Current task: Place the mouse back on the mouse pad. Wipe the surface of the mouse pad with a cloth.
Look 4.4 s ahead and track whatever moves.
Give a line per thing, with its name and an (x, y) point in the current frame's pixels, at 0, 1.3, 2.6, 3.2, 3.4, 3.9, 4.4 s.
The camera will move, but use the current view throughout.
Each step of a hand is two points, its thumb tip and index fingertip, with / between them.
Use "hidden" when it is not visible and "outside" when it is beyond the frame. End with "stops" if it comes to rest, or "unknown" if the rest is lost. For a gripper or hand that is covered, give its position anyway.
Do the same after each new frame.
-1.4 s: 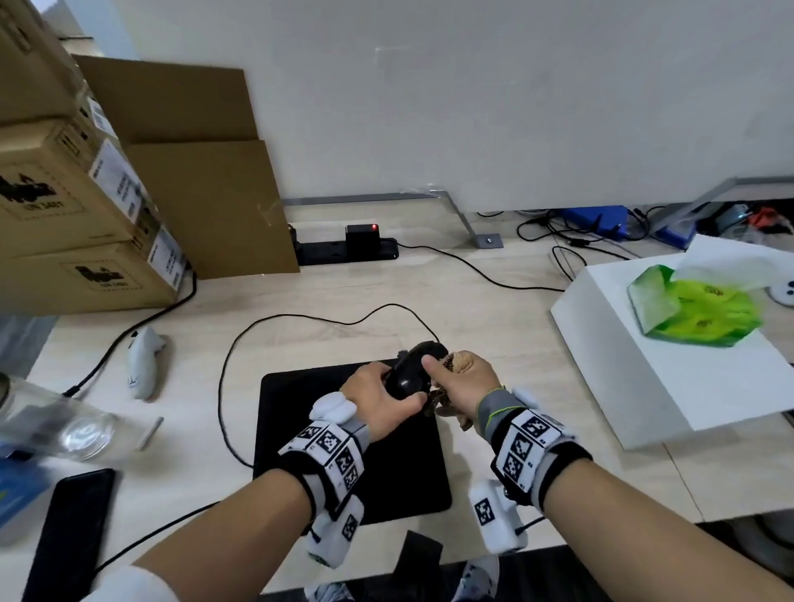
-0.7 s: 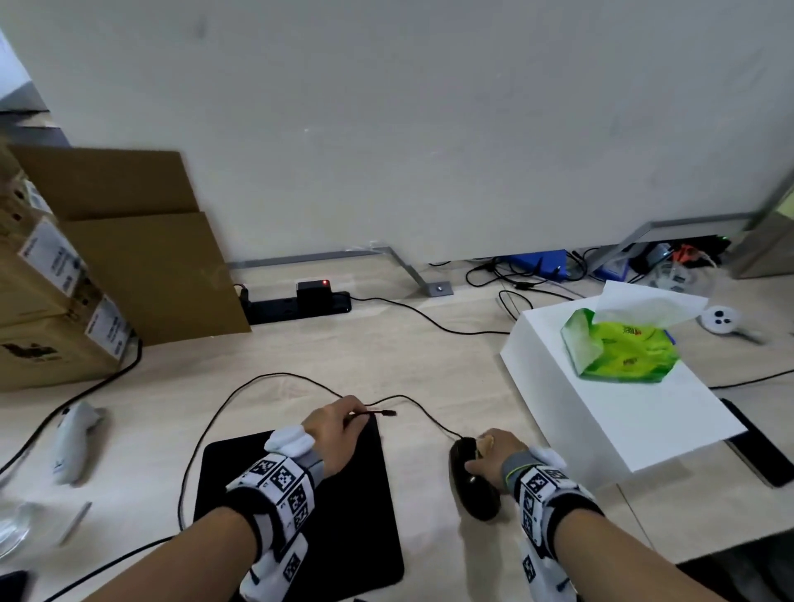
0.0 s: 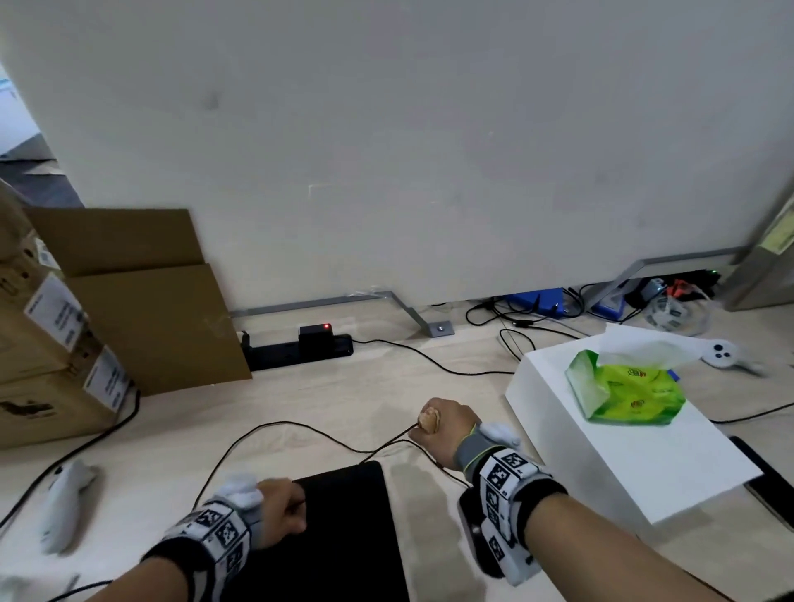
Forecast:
tan cloth: (429, 420) (388, 417) outside (242, 514) outside (265, 479) outside
left hand: (308, 532)/(298, 526) (254, 475)/(254, 443) outside/(214, 563) outside/(217, 563) outside/(216, 563) outside/(241, 548) outside/(234, 555)
right hand: (411, 430)/(422, 425) (371, 424)/(389, 413) outside (255, 542)/(236, 523) outside (277, 493)/(268, 475) outside

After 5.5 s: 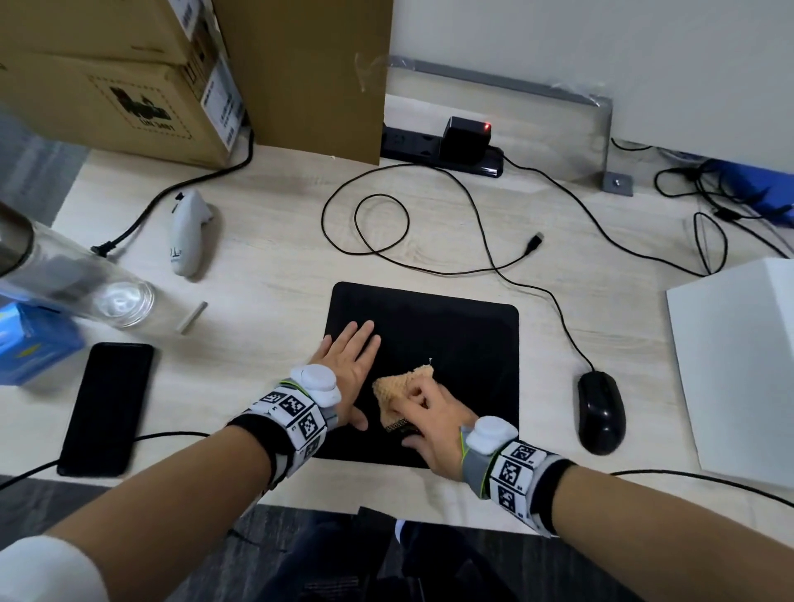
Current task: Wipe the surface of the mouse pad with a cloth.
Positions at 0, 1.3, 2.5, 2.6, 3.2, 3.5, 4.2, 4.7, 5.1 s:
tan cloth: (399, 395) (448, 301) (413, 403) (415, 453) (441, 333) (443, 446) (446, 429) (464, 364) (494, 312)
left hand: (369, 423)/(375, 331) (397, 434)/(412, 345) (395, 442)/(409, 348) (396, 441)/(409, 348) (405, 447)/(423, 354) (403, 444)/(419, 352) (424, 447)/(436, 351) stops
right hand: (411, 438)/(394, 407) (454, 315)/(448, 294) (433, 428)/(415, 404) (437, 470)/(418, 448) (462, 351)/(453, 326) (469, 453)/(442, 430) (477, 457)/(455, 428) (485, 399)/(470, 363) (509, 341)/(500, 317)

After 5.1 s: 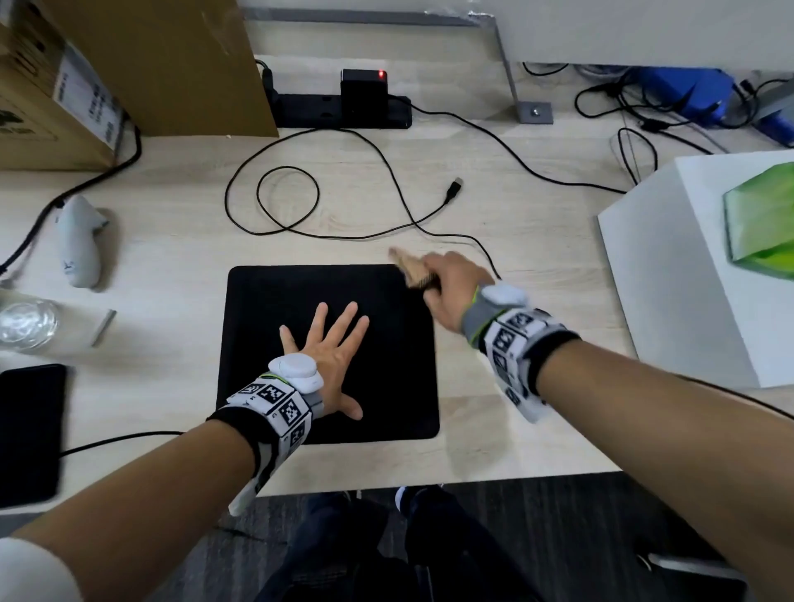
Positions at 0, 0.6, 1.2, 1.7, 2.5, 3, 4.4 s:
black Lenovo mouse pad: (329, 353) (329, 353) (329, 353) (321, 364) (320, 277) (351, 356) (355, 352)
tan cloth: (411, 267) (387, 383) (336, 411) (326, 309) (417, 197) (461, 323) (274, 370)
left hand: (361, 417)/(363, 318) (359, 413)/(365, 315) (307, 401)/(303, 315) (253, 349)/(230, 334) (233, 301)/(271, 316) (256, 360)/(251, 388) (245, 406)/(228, 369)
right hand: (429, 294)/(419, 271) (408, 392)/(387, 372) (362, 421)/(331, 402) (339, 324)/(339, 324) (350, 224)/(340, 218) (429, 331)/(439, 333) (306, 334)/(314, 314)

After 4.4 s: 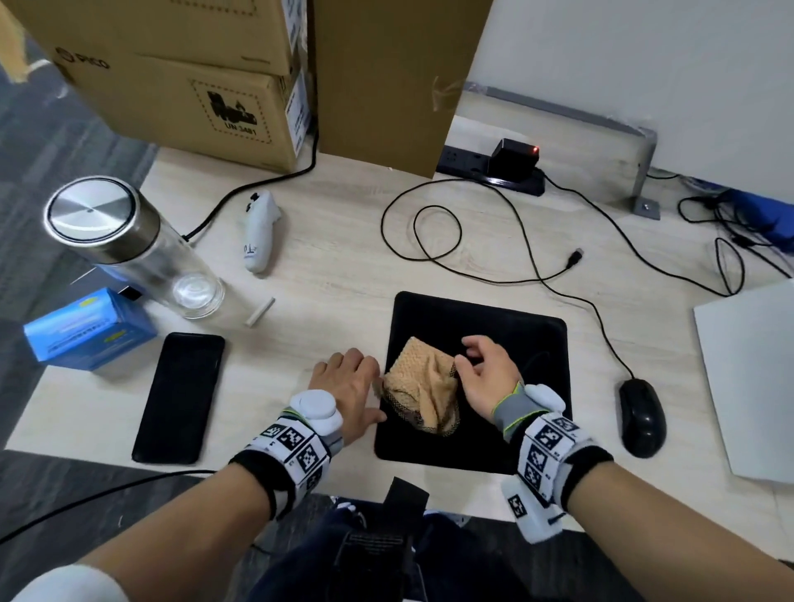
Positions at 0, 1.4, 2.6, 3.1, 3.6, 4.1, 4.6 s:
tan cloth: (421, 386) (405, 425) (410, 306) (442, 402) (451, 407) (458, 312) (453, 401)
left hand: (389, 414)/(376, 376) (378, 460)/(370, 452) (391, 386)/(395, 371) (415, 402)/(407, 403) (409, 429)/(418, 375) (410, 427)/(417, 371) (425, 415)/(430, 355)
right hand: (454, 359)/(458, 343) (409, 447)/(411, 436) (417, 308)/(423, 292) (454, 422)/(443, 396) (459, 418)/(451, 390) (470, 319)/(468, 312) (482, 423)/(466, 404)

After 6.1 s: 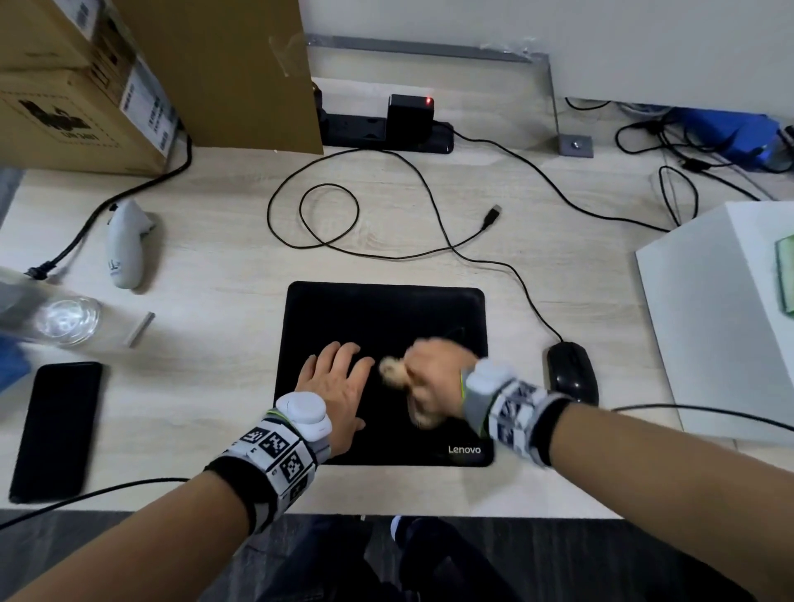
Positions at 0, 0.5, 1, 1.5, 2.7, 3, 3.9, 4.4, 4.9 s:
tan cloth: (398, 376) (408, 426) (426, 303) (428, 357) (444, 475) (454, 329) (427, 336) (445, 350) (409, 439)
left hand: (366, 416)/(371, 353) (387, 414)/(389, 350) (398, 419)/(398, 355) (396, 432)/(394, 363) (399, 421)/(416, 389) (406, 411)/(418, 385) (403, 390)/(413, 334) (414, 410)/(422, 351) (378, 396)/(375, 337)
right hand: (430, 413)/(425, 396) (439, 443)/(427, 428) (443, 302)/(442, 292) (453, 378)/(448, 367) (474, 492)/(455, 473) (470, 348)/(467, 339) (444, 358)/(437, 340) (467, 367)/(453, 357) (443, 457)/(419, 443)

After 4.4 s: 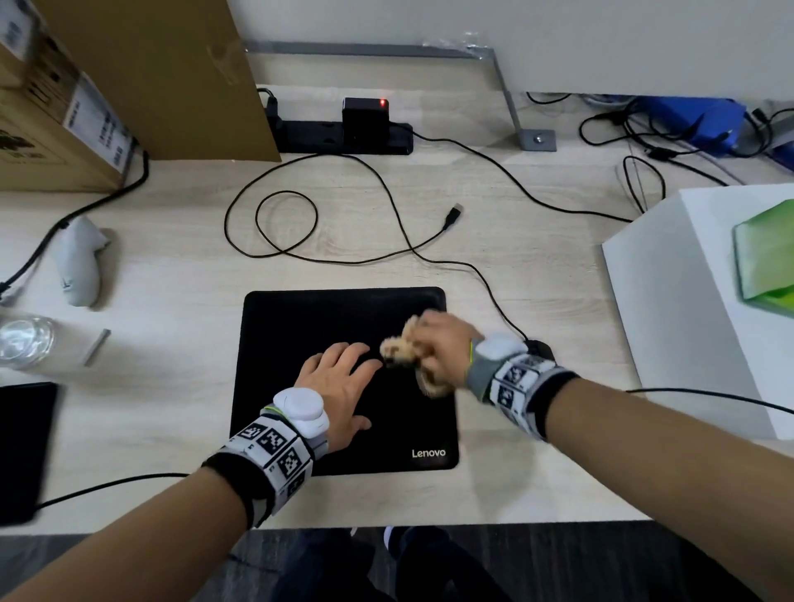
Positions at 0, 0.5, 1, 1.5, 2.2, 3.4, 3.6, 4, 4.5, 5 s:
black Lenovo mouse pad: (345, 379) (345, 379) (345, 379) (345, 379) (345, 379) (345, 379) (345, 379) (335, 383) (344, 378) (396, 384)
tan cloth: (406, 354) (369, 446) (341, 315) (316, 399) (281, 471) (233, 331) (241, 424) (372, 351) (438, 332) (505, 331)
left hand: (373, 416)/(382, 355) (336, 404)/(333, 343) (300, 408)/(302, 353) (277, 430)/(286, 374) (239, 445)/(250, 403) (185, 387)/(206, 361) (212, 385)/(227, 361) (275, 372)/(272, 342) (267, 346)/(237, 320) (314, 352)/(303, 342)
right hand: (427, 370)/(414, 360) (403, 464)/(380, 450) (357, 321)/(352, 304) (346, 417)/(333, 403) (308, 478)/(289, 465) (247, 332)/(246, 315) (254, 433)/(250, 412) (374, 366)/(376, 346) (435, 349)/(457, 343) (495, 349)/(521, 342)

